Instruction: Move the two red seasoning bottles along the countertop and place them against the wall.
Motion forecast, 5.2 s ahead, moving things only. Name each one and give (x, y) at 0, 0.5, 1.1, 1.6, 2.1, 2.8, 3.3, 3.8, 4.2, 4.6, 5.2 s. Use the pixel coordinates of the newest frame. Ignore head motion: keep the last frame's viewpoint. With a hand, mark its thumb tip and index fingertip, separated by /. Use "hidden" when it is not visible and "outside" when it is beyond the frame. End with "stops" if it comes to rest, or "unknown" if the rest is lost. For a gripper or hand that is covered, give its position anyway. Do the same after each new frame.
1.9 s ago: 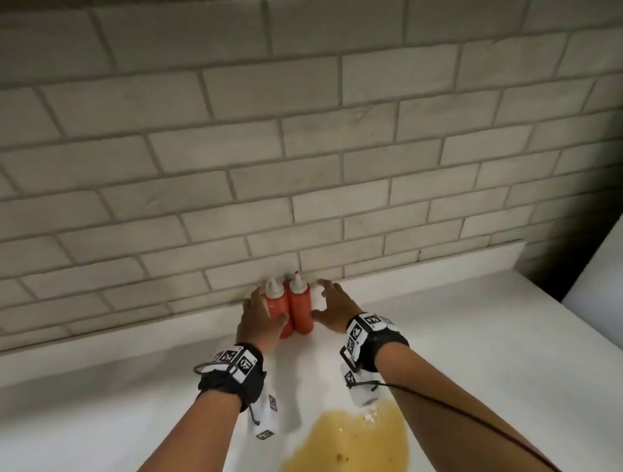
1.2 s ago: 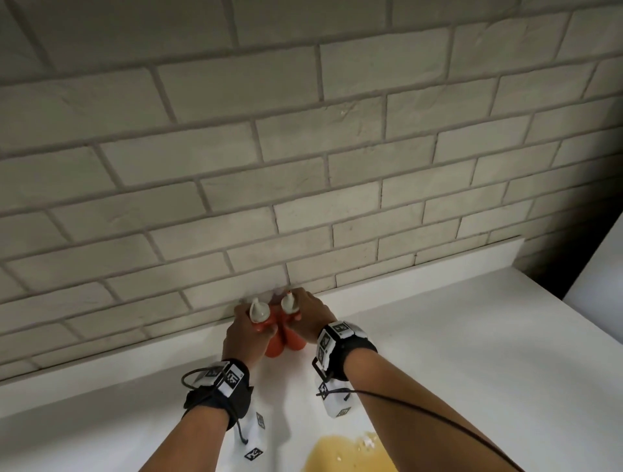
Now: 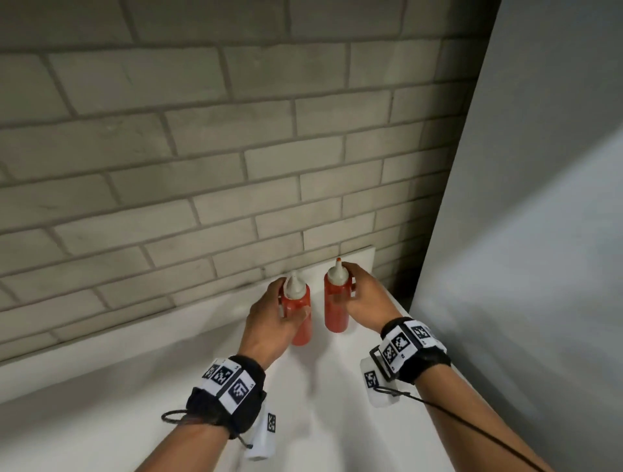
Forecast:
red squeeze bottle: (297, 311) (307, 286) (310, 282) stops
red squeeze bottle: (337, 300) (334, 278) stops
left hand: (308, 306)/(296, 284) (319, 277)/(307, 260) (322, 274)/(310, 256) (315, 305)/(294, 286) unknown
right hand: (330, 293)/(335, 270) (329, 273)/(327, 256) (326, 270)/(326, 249) (345, 312)/(355, 283) unknown

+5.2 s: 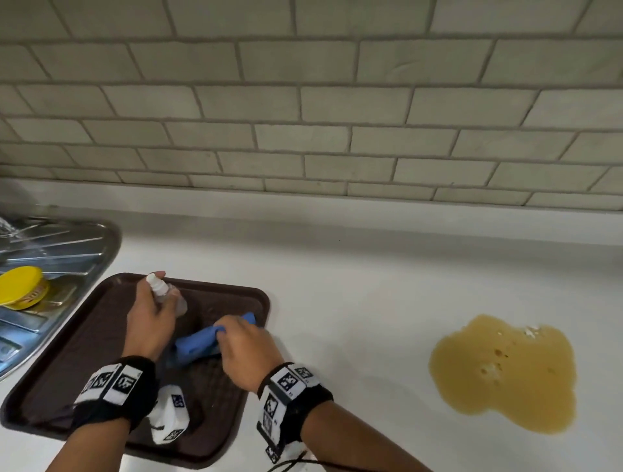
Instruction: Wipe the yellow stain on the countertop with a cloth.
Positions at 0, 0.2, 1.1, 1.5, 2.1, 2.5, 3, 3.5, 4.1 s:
small clear spray bottle: (167, 296) (192, 304) (462, 419) (486, 420) (477, 401) (451, 377) (455, 371) (471, 368) (480, 369)
blue cloth: (206, 342) (252, 350) outside outside (618, 449) (614, 443) outside (559, 315) (585, 389)
left hand: (174, 292)/(164, 275) (204, 299)/(187, 269) (517, 435)/(546, 408) (562, 443)/(573, 411) (535, 417)/(542, 383) (502, 391)/(507, 361) (506, 380)/(511, 355) (533, 369)/(526, 341) (544, 372)/(539, 350)
right hand: (225, 334)/(221, 330) (266, 306)/(264, 317) outside outside (602, 471)/(580, 460) (563, 457)/(569, 425) (589, 385)/(582, 350) (534, 327)/(532, 299) (574, 432)/(554, 389)

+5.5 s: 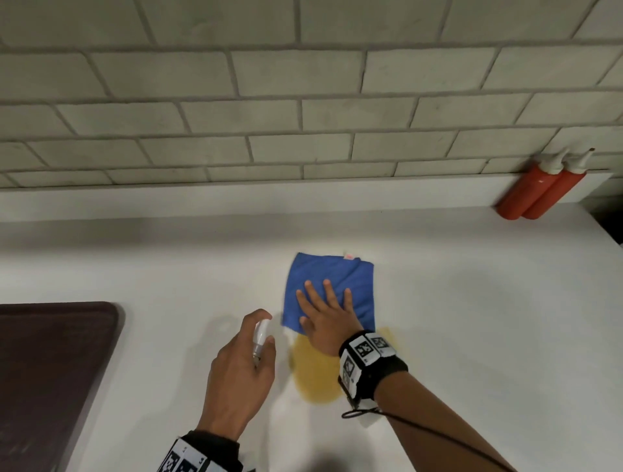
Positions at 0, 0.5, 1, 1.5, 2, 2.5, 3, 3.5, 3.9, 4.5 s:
small clear spray bottle: (259, 341) (246, 361) (273, 377) (273, 390) (229, 407) (228, 407) (270, 399) (351, 433) outside outside
blue cloth: (330, 291) (355, 328) (471, 372) (460, 395) (329, 344) (356, 400) (469, 433) (499, 390) (497, 386) (439, 431)
left hand: (271, 338)/(272, 317) (258, 360)/(258, 338) (286, 378)/(285, 353) (286, 390)/(285, 362) (243, 406)/(238, 380) (241, 407)/(240, 381) (283, 403)/(283, 375) (367, 437)/(366, 397) (392, 471)/(394, 438) outside/(320, 442)
right hand: (302, 316)/(300, 290) (334, 361)/(331, 341) (435, 388)/(437, 362) (422, 422)/(419, 387) (302, 389)/(303, 358) (328, 455)/(325, 407) (434, 471)/(435, 419) (460, 415)/(459, 372) (462, 414)/(456, 368) outside/(400, 430)

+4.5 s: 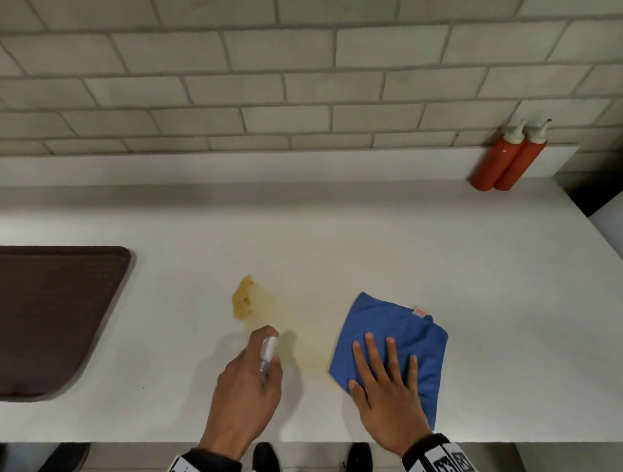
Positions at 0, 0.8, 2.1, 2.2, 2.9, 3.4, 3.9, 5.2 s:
small clear spray bottle: (268, 355) (158, 319) (182, 303) (175, 305) (133, 327) (167, 317) (226, 321) (217, 367)
blue cloth: (389, 350) (274, 287) (328, 291) (319, 277) (220, 268) (309, 326) (378, 311) (398, 348)
left hand: (278, 358)/(279, 333) (171, 322)/(170, 291) (193, 302)/(191, 280) (187, 305)/(182, 279) (145, 329)/(143, 304) (178, 319)/(177, 298) (238, 323)/(238, 300) (228, 371)/(230, 345)
right hand: (353, 379)/(359, 353) (239, 310)/(252, 281) (293, 314)/(303, 285) (287, 297)/(293, 271) (196, 296)/(194, 277) (282, 353)/(282, 330) (348, 330)/(352, 299) (357, 363)/(367, 328)

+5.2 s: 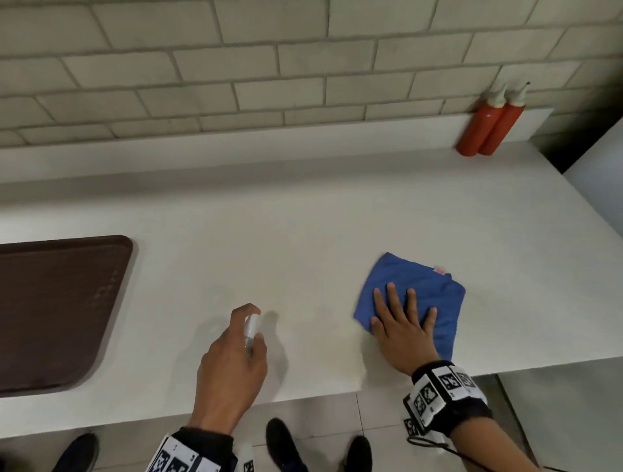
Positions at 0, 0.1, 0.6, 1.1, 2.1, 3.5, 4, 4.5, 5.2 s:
small clear spray bottle: (250, 333) (255, 335) (266, 368) (181, 354) (163, 329) (213, 327) (160, 322) (214, 314) (270, 319)
blue cloth: (412, 302) (397, 303) (375, 345) (285, 260) (338, 293) (393, 268) (270, 280) (397, 317) (438, 280)
left hand: (261, 336)/(259, 311) (267, 338)/(264, 313) (280, 367)/(272, 339) (202, 352)/(186, 318) (177, 331)/(174, 307) (228, 327)/(223, 300) (175, 322)/(168, 297) (225, 317)/(224, 295) (279, 325)/(283, 297)
right hand: (377, 319)/(379, 289) (361, 321)/(365, 302) (346, 379)/(341, 358) (255, 284)/(255, 259) (304, 314)/(315, 301) (357, 284)/(360, 260) (242, 314)/(244, 295) (373, 341)/(371, 311) (399, 292)/(400, 268)

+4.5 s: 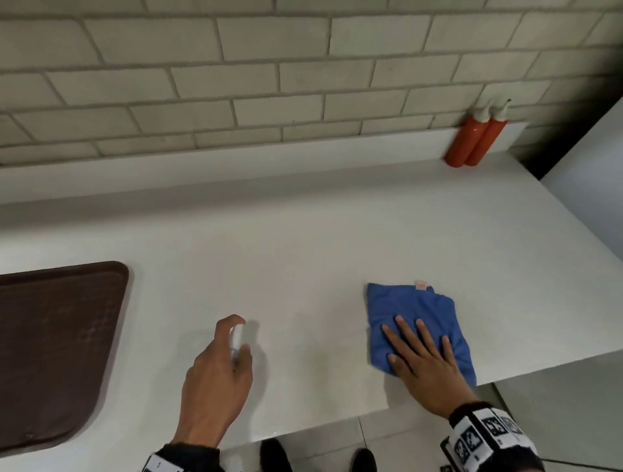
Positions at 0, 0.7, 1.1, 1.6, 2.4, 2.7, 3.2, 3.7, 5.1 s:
small clear spray bottle: (236, 344) (299, 344) (312, 365) (237, 364) (221, 342) (199, 339) (215, 370) (263, 420) (168, 412)
blue cloth: (417, 330) (448, 289) (385, 331) (303, 285) (337, 273) (307, 269) (373, 339) (436, 337) (302, 347)
left hand: (247, 346)/(244, 322) (308, 350)/(310, 320) (320, 373)/(325, 337) (247, 370)/(247, 334) (234, 340)/(233, 313) (214, 337)/(209, 305) (229, 369)/(224, 340) (276, 421)/(270, 387) (182, 413)/(180, 380)
right hand: (396, 357)/(388, 325) (411, 304)/(409, 280) (361, 373)/(351, 354) (275, 314)/(269, 290) (307, 292)/(306, 269) (280, 298)/(275, 272) (356, 384)/(346, 359) (405, 361)/(394, 332) (290, 397)/(281, 373)

